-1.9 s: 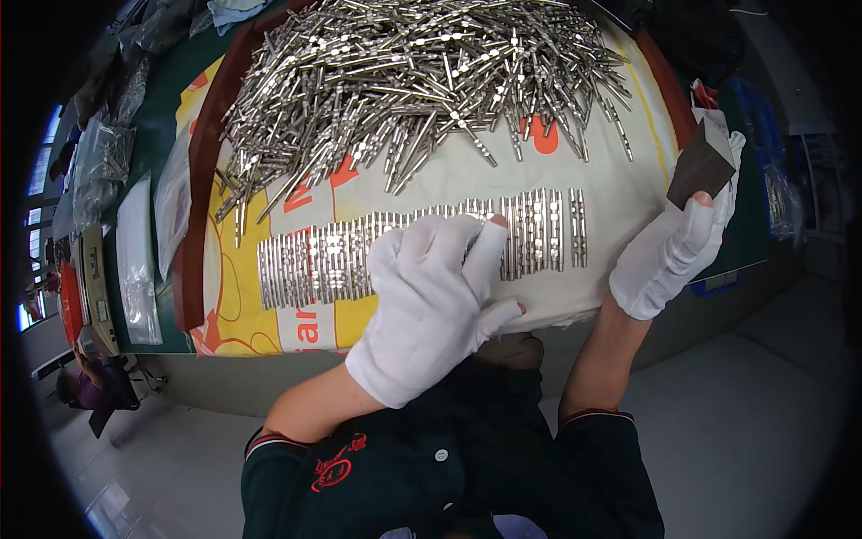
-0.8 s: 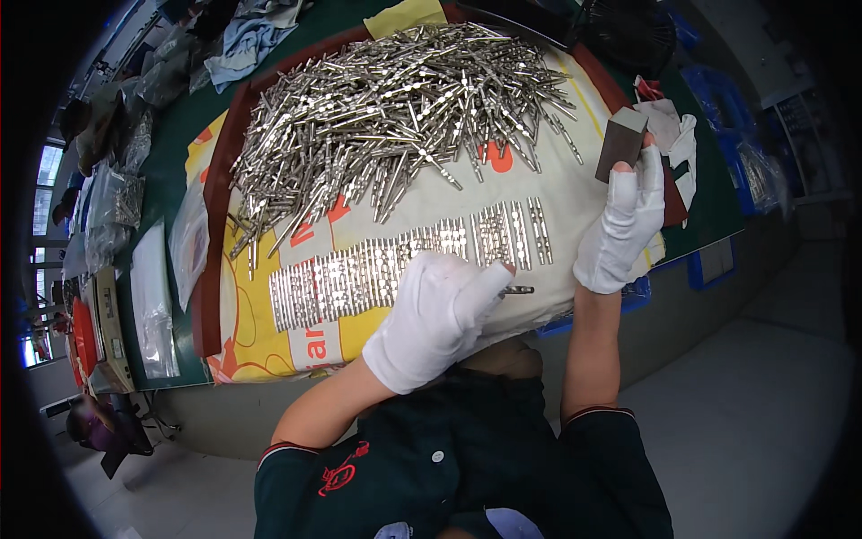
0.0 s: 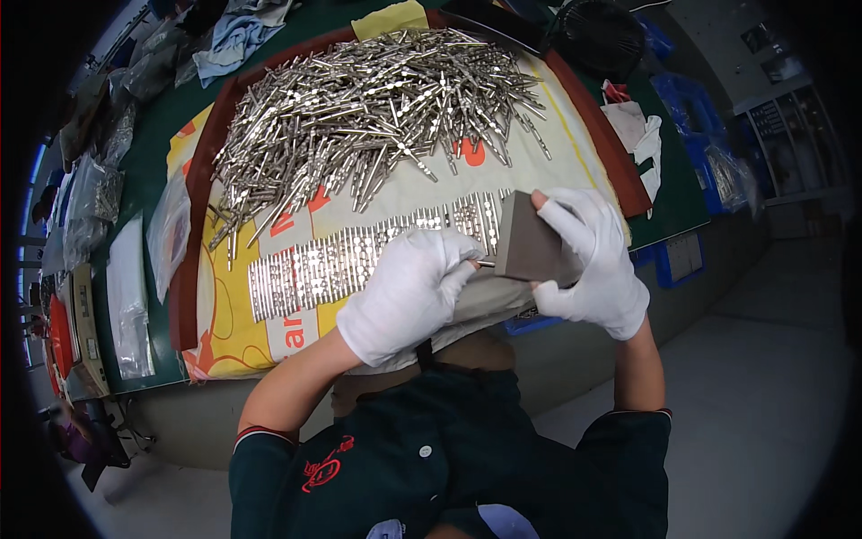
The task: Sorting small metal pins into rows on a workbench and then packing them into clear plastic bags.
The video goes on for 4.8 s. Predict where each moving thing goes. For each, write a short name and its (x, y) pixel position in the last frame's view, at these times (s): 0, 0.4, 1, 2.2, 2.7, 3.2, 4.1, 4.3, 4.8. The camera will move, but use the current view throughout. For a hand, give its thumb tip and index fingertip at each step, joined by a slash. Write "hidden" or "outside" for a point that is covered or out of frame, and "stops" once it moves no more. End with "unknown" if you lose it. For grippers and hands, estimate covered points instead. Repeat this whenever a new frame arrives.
grey sanding block: (528, 239) (542, 271) (529, 258) (588, 175) (591, 176) stops
small metal pin: (471, 263) (480, 255) (471, 247) hidden (442, 239) hidden hidden hidden hidden
left hand: (461, 263)/(468, 254) (468, 265)/(479, 255) (457, 255)/(460, 266) (434, 245)/(425, 202) (418, 298)/(435, 271) (434, 294)/(442, 269) (500, 342)/(496, 249) (456, 334)/(466, 231) (425, 310)/(492, 216)
right hand: (537, 280)/(532, 200) (558, 285)/(549, 205) (547, 295)/(527, 209) (574, 189)/(602, 165) (582, 190)/(606, 163) (581, 187)/(607, 162) (585, 192)/(609, 165) (586, 191)/(610, 165) (590, 183)/(612, 164)

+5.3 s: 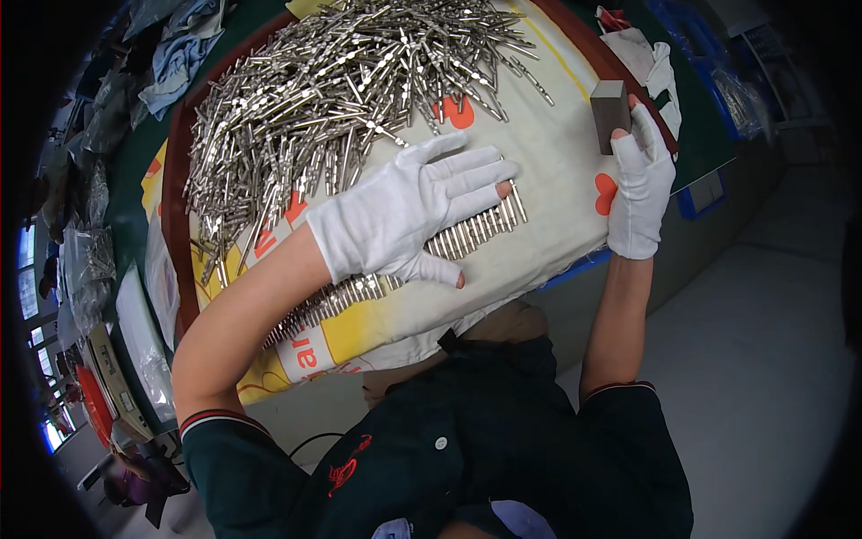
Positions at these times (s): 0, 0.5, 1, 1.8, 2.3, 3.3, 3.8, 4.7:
left hand: (454, 293)/(510, 183) (474, 284)/(518, 179) (438, 290)/(476, 158) (461, 301)/(489, 176) (469, 291)/(495, 173) (458, 292)/(480, 177) (464, 286)/(480, 176) (461, 189)/(482, 182)

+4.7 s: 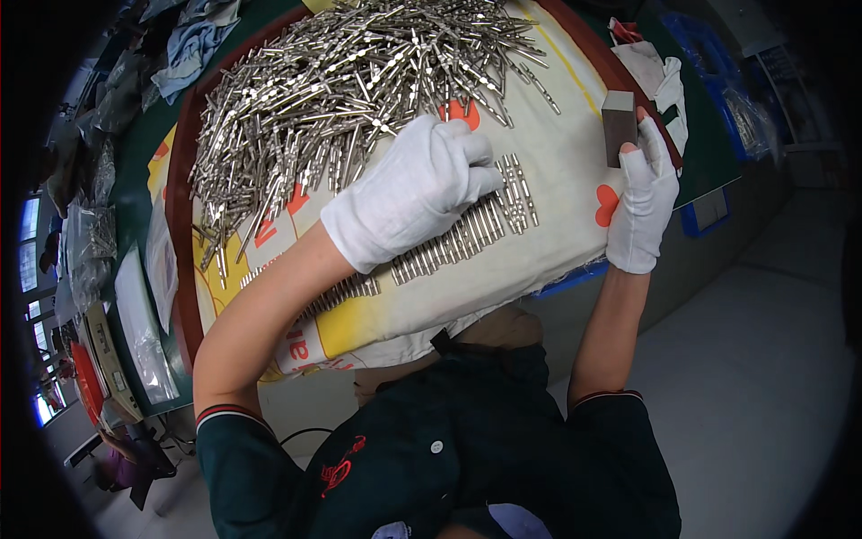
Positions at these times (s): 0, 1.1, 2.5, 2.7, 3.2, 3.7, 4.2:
grey sanding block: (618, 125) (618, 132) (482, 202) (478, 208) (520, 169) (495, 184) (478, 198)
small metal pin: hidden (513, 229) (446, 171) (447, 175) (433, 171) (438, 173) (440, 183)
left hand: (462, 194)/(484, 188) (475, 232)/(479, 224) (452, 211)/(445, 185) (452, 212)/(443, 191) (448, 205)/(432, 187) (453, 211)/(438, 190) (444, 214)/(432, 193)
right hand: (622, 140)/(631, 113) (617, 146)/(634, 118) (478, 253)/(510, 156) (474, 259)/(508, 161) (508, 211)/(552, 135) (487, 234)/(527, 147) (469, 257)/(504, 156)

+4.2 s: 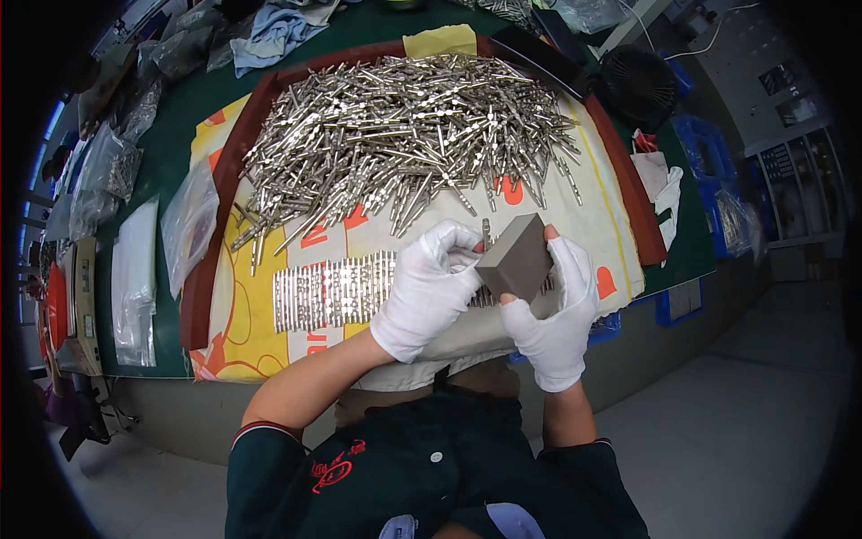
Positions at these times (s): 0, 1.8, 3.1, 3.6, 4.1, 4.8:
grey sanding block: (515, 259) (529, 257) (511, 263) (594, 243) (593, 247) (606, 240)
small metal pin: (486, 240) (489, 228) (487, 248) (488, 233) (490, 232) (525, 283)
left hand: (483, 265)/(479, 246) (495, 266)/(477, 246) (480, 266)/(475, 246) (490, 268)/(479, 252) (490, 267)/(478, 251) (496, 256)/(507, 253)
right hand: (495, 304)/(543, 231) (515, 288)/(559, 233) (500, 295)/(546, 233) (582, 259)/(612, 233) (579, 263)/(609, 238) (596, 254)/(625, 231)

